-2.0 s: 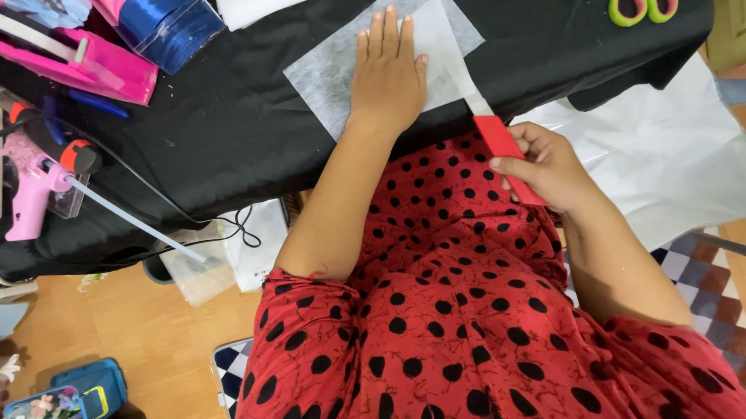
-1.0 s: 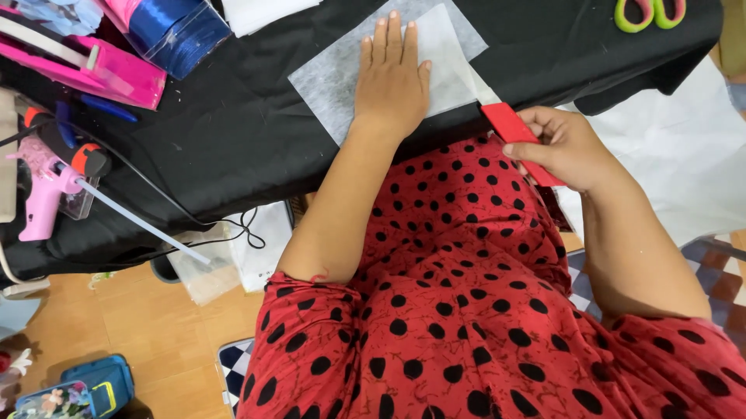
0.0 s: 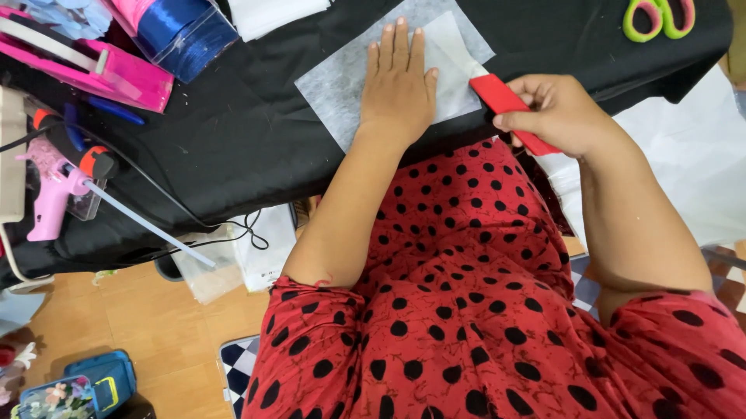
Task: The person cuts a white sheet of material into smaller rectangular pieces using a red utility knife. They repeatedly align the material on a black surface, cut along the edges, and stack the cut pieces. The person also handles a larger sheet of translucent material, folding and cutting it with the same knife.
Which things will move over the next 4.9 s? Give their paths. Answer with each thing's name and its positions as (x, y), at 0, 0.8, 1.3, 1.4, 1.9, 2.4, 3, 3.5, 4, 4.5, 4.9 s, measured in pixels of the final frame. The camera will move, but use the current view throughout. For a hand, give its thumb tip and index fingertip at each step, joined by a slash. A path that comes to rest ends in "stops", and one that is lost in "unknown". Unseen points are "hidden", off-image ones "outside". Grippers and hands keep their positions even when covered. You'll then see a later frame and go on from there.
red utility knife: (493, 93) (493, 69) (563, 26) (557, 16) outside stops
small white fabric square: (443, 68) (443, 68) (443, 68) (443, 68) (443, 68) (446, 78) (430, 28) outside outside outside outside
left hand: (432, 68)/(417, 30) (433, 68)/(417, 31) (433, 67)/(415, 31) (430, 69)/(415, 31) (432, 68)/(418, 28) (434, 68)/(421, 25) (362, 56)/(341, 10) (331, 132)/(319, 103) (328, 129)/(318, 101) stops
right hand: (495, 123)/(494, 107) (495, 100)/(493, 84) (550, 58)/(559, 40) (551, 42)/(557, 20) (472, 30)/(465, 4) (448, 47)/(451, 37) outside outside outside (266, 42)/outside (279, 68)/(251, 8)

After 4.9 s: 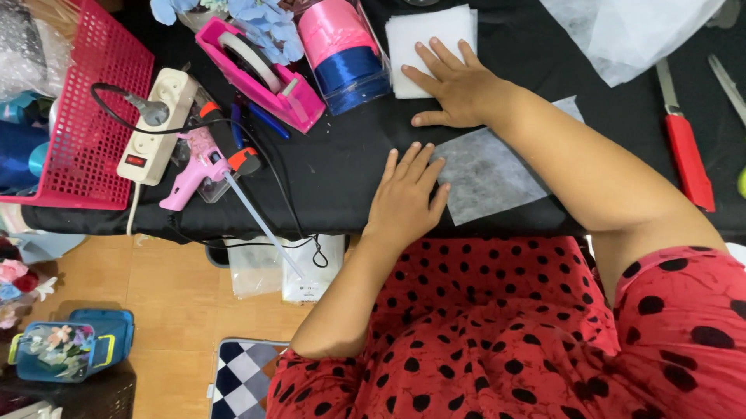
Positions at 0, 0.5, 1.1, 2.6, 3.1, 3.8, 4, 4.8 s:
translucent white fabric strip: (495, 169) (495, 169) (516, 172) (517, 161) (520, 161) (525, 160) (523, 159) (523, 146)
left hand: (447, 186)/(444, 160) (446, 187)/(443, 163) (500, 250)/(483, 240) (494, 176)/(481, 140) (500, 175)/(495, 163) (507, 154)/(513, 136) (505, 136)/(510, 132) (491, 144)/(487, 148)
right hand: (414, 123)/(405, 69) (490, 136)/(493, 96) (528, 230)/(531, 213) (565, 165)/(589, 134) (565, 161)/(554, 156) (565, 160)/(552, 156) (566, 159)/(552, 157) (544, 205)/(571, 171)

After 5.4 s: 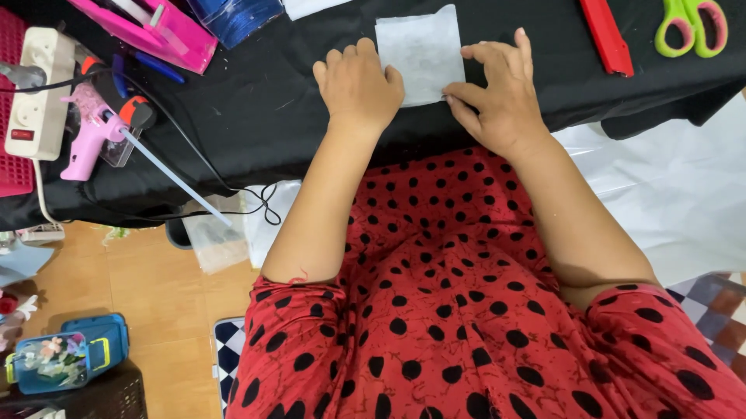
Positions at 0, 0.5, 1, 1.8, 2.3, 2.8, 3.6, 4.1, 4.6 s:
red utility knife: (600, 23) (600, 23) (600, 23) (600, 23) (600, 23) (600, 23) (589, 80) (493, 161) (488, 172)
translucent white fabric strip: (421, 58) (426, 49) stops
left hand: (386, 68)/(373, 73) (380, 79)/(382, 84) (415, 69)/(410, 50) (439, 65)/(426, 27) stops

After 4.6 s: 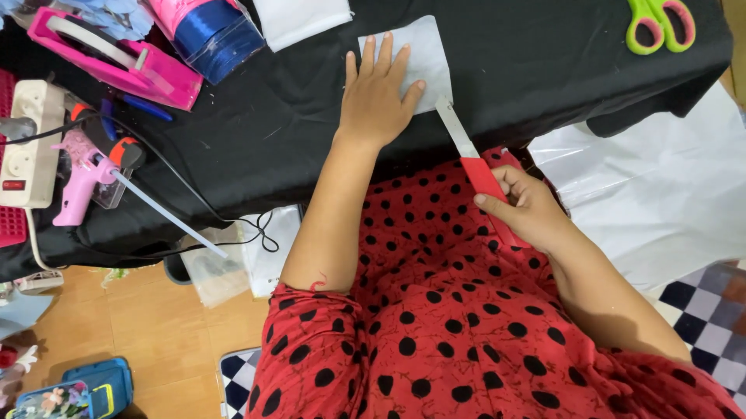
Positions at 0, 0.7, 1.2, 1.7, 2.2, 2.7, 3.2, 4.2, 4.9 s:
red utility knife: (481, 178) (474, 191) (460, 160) (453, 143) (463, 141) (471, 151) (474, 137) (480, 124) (476, 102)
right hand: (477, 198)/(477, 191) (468, 212)/(479, 204) (453, 177)/(460, 175) (445, 159)/(453, 155) (456, 155)/(461, 152) (466, 166)/(471, 164) (468, 152)/(472, 150) (479, 139)/(482, 137) (472, 118)/(475, 113)

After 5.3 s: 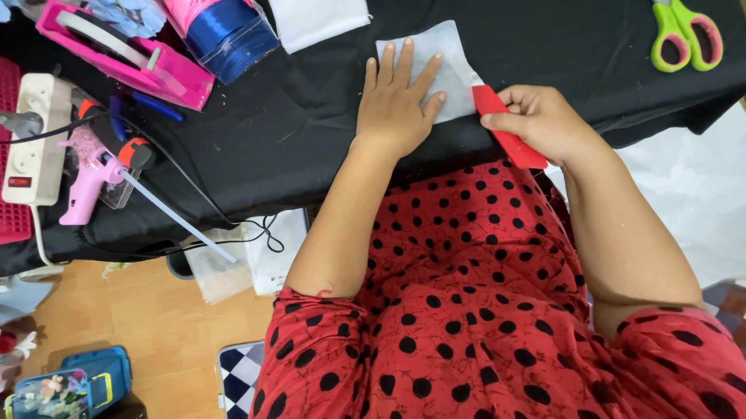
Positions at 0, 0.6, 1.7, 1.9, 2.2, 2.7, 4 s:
red utility knife: (492, 106) (496, 99) (549, 38) (542, 23) (549, 35) stops
translucent white fabric strip: (431, 73) (431, 73) (431, 73) (431, 73) (431, 73) (434, 80) (399, 9)
left hand: (442, 92)/(437, 53) (443, 93)/(438, 55) (442, 93)/(431, 52) (443, 94)/(431, 52) (443, 95)/(432, 51) (443, 94)/(430, 50) (348, 63)/(323, 27)
right hand: (483, 118)/(485, 114) (492, 116)/(496, 111) (546, 50)/(558, 46) (526, 35)/outside (465, 43)/(463, 12) (453, 49)/(455, 51) outside

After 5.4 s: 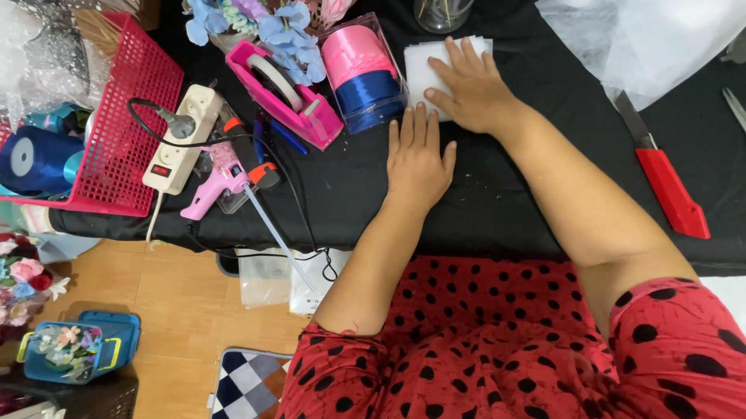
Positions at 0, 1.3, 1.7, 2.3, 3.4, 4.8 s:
red utility knife: (656, 169) (656, 169) (656, 169) (656, 169) (667, 165) (711, 179)
large translucent white sheet: (635, 41) hidden hidden (726, 292) (597, 332) (653, 197)
left hand: (452, 141)/(434, 111) (451, 150)/(431, 125) (447, 145)/(428, 115) (497, 247)/(535, 170) (428, 267)/(430, 251) (437, 104)/(444, 74)

